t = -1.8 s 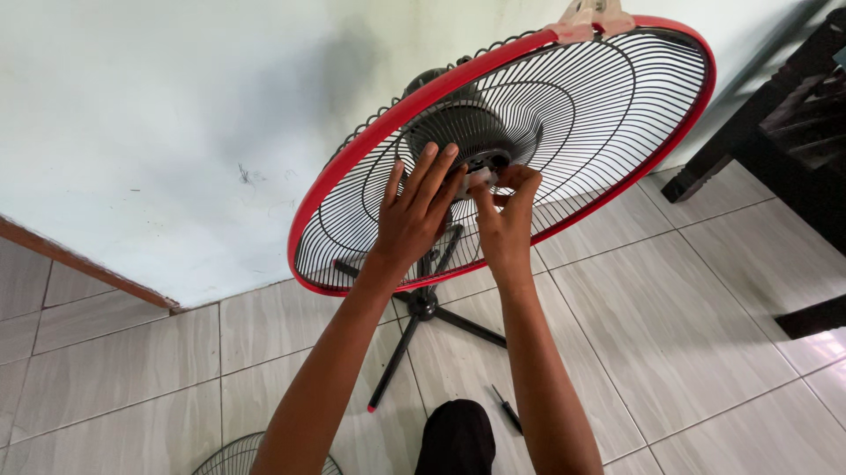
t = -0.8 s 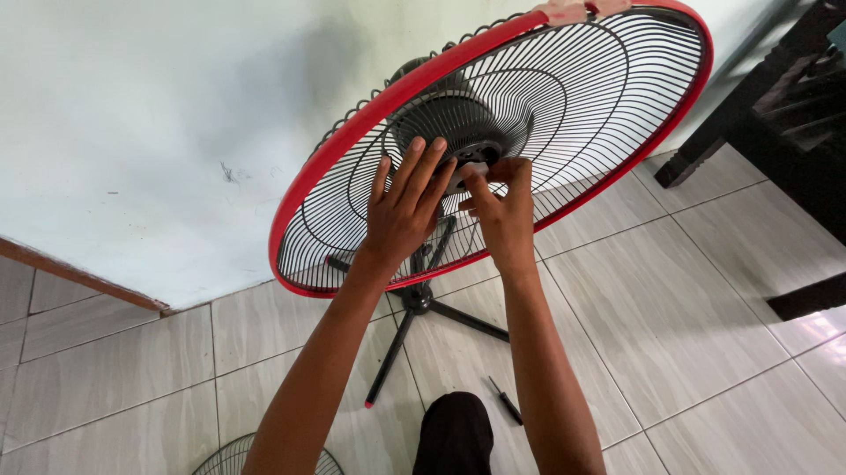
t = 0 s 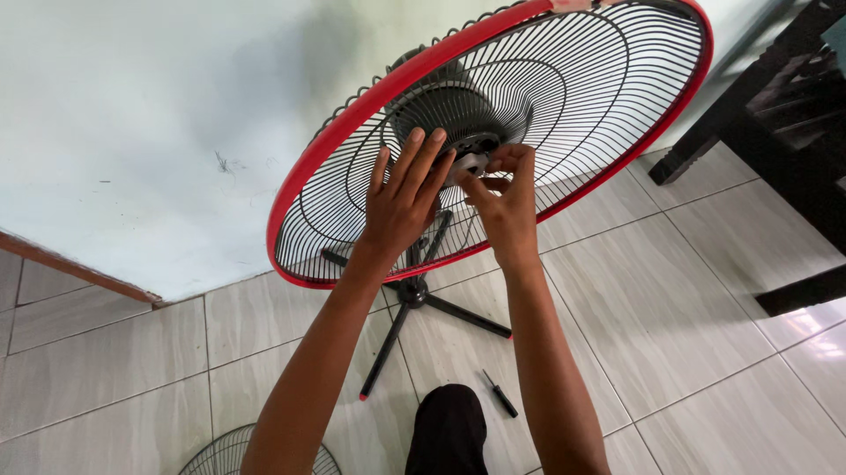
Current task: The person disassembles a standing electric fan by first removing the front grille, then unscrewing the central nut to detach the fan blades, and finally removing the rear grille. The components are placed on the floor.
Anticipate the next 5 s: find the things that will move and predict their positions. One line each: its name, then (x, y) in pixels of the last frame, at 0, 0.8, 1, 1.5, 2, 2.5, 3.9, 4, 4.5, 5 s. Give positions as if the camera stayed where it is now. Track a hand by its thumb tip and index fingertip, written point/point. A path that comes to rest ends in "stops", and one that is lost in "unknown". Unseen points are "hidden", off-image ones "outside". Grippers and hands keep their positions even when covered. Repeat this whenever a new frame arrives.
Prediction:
white plastic lock nut: (471, 165) (467, 167) (466, 168) (467, 171) (462, 168) (464, 166) (467, 167) (465, 166) (473, 177) (476, 188)
right hand: (465, 170)/(496, 156) (494, 156)/(493, 161) (489, 156)/(461, 177) (444, 184)/(478, 156) (454, 182)/(480, 162) (444, 178)/(479, 153) (444, 180)/(483, 149) (444, 180)/(481, 150) (457, 194)/(481, 154) (458, 202)/(488, 156)

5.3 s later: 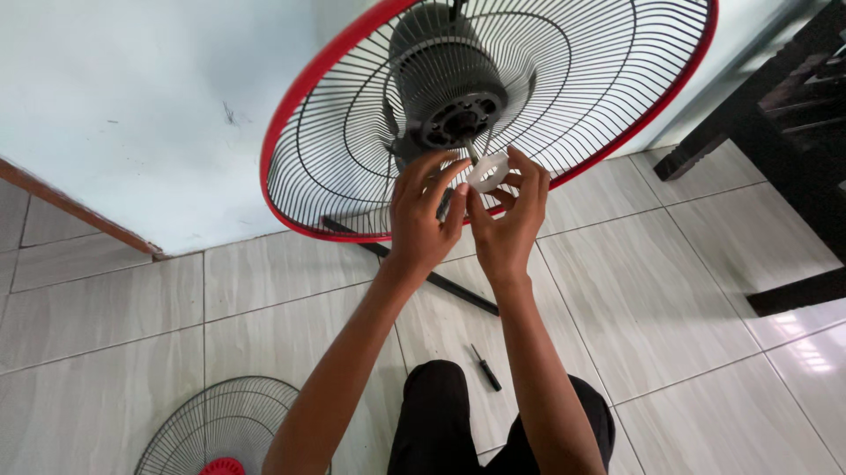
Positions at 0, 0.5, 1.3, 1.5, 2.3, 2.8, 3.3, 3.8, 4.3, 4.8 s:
white plastic lock nut: (489, 172) (436, 224) outside outside outside outside outside outside outside hidden
left hand: (462, 183)/(463, 157) (430, 231)/(420, 211) outside outside outside outside outside outside (291, 439)/(277, 423) (414, 371)/(405, 351)
right hand: (468, 188)/(506, 150) (439, 240)/(449, 212) outside outside outside outside outside outside (310, 417)/(304, 401) (444, 348)/(436, 343)

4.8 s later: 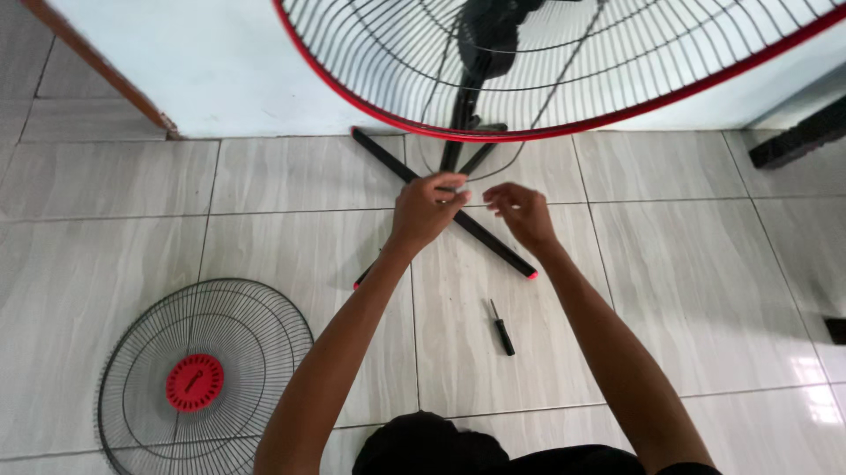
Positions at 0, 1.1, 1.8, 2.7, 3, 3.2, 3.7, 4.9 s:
left hand: (468, 194)/(461, 177) (607, 5)/outside outside outside outside (580, 30)/outside (531, 80)/(517, 24) outside
right hand: (496, 198)/(488, 193) outside (633, 7)/(621, 54) outside/(620, 40) outside/(625, 17) outside (743, 28)/outside outside

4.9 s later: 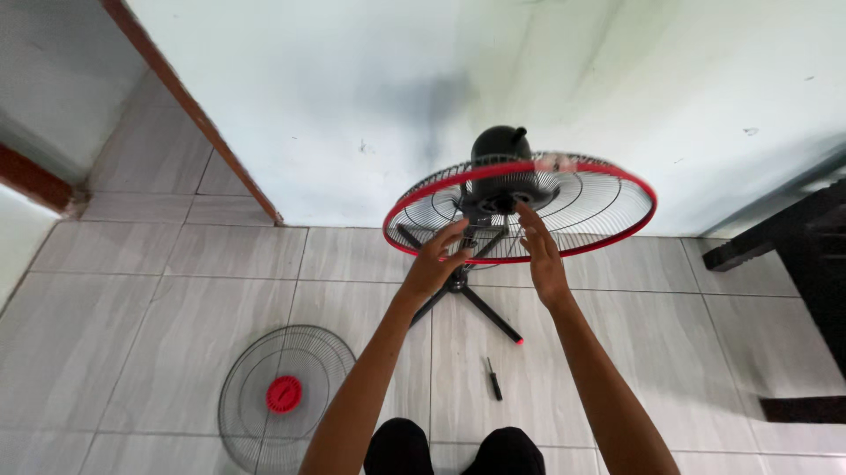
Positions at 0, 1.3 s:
left hand: (470, 253)/(466, 221) (260, 412)/(224, 388)
right hand: (530, 226)/(522, 204) (294, 261)/(270, 255)

